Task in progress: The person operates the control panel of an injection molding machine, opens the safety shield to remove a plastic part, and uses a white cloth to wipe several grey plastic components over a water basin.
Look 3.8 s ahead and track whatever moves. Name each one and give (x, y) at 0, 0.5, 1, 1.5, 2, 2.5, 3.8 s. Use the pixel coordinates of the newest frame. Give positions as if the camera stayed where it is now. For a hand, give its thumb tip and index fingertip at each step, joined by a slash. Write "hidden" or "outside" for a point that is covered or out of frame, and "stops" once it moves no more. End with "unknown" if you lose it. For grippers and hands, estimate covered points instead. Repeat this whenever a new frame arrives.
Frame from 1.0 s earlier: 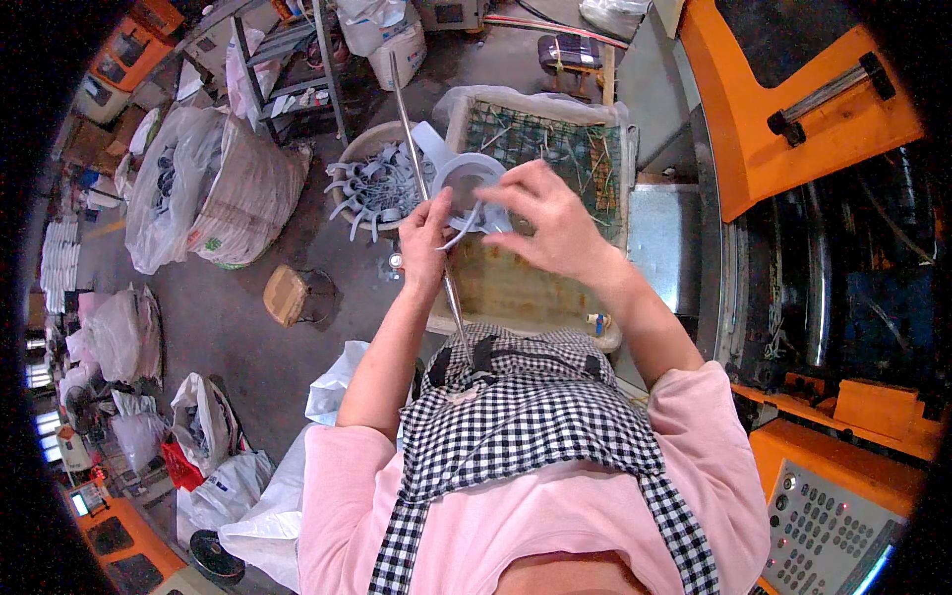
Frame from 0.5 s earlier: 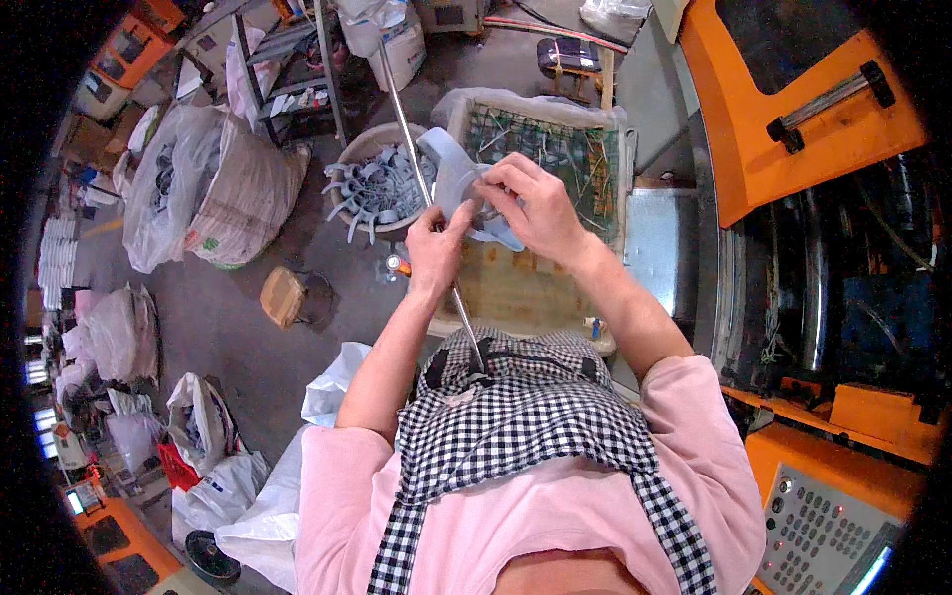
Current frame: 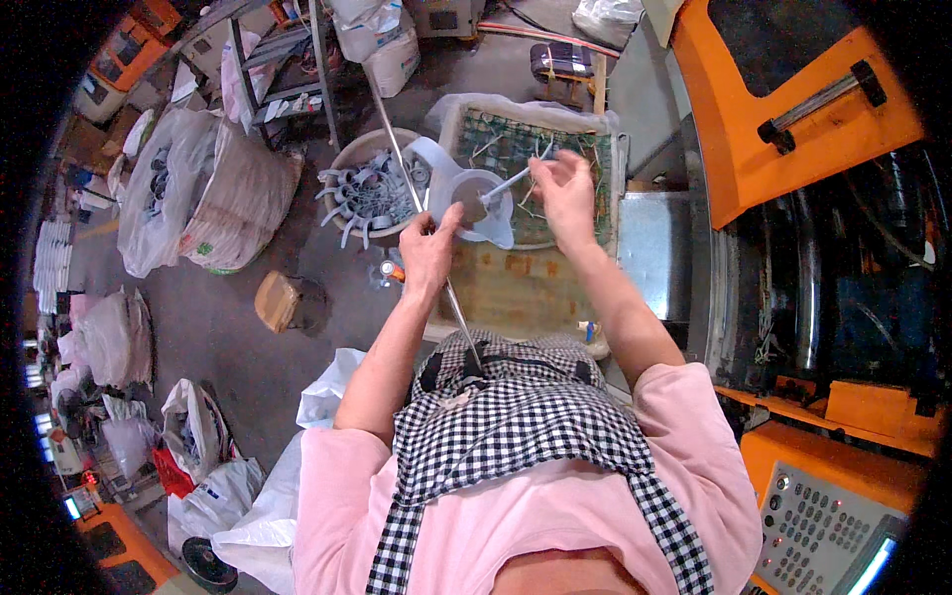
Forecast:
grey plastic jug top with handle and spout: (470, 199) (464, 180) (419, 190) (400, 229) (397, 271) (443, 249) (506, 201)
long metal rod: (421, 213) (397, 184) (387, 222) (369, 256) (341, 271) (373, 212) (396, 197)
thin grey plastic sprue: (515, 177) (496, 217) (570, 204) (504, 293) hidden hidden hidden
left hand: (460, 207)/(452, 227) (468, 193)/(438, 205) (401, 195)/(407, 218) (378, 234)/(388, 253) (393, 281)/(383, 290) (447, 289)/(417, 255) (424, 263)/(421, 241)
right hand: (538, 158)/(550, 153) (495, 182)/(509, 187) (601, 172)/(579, 179) (519, 264)/(509, 272) (411, 208)/(409, 196) (475, 278)/(448, 217) (530, 202)/(518, 210)

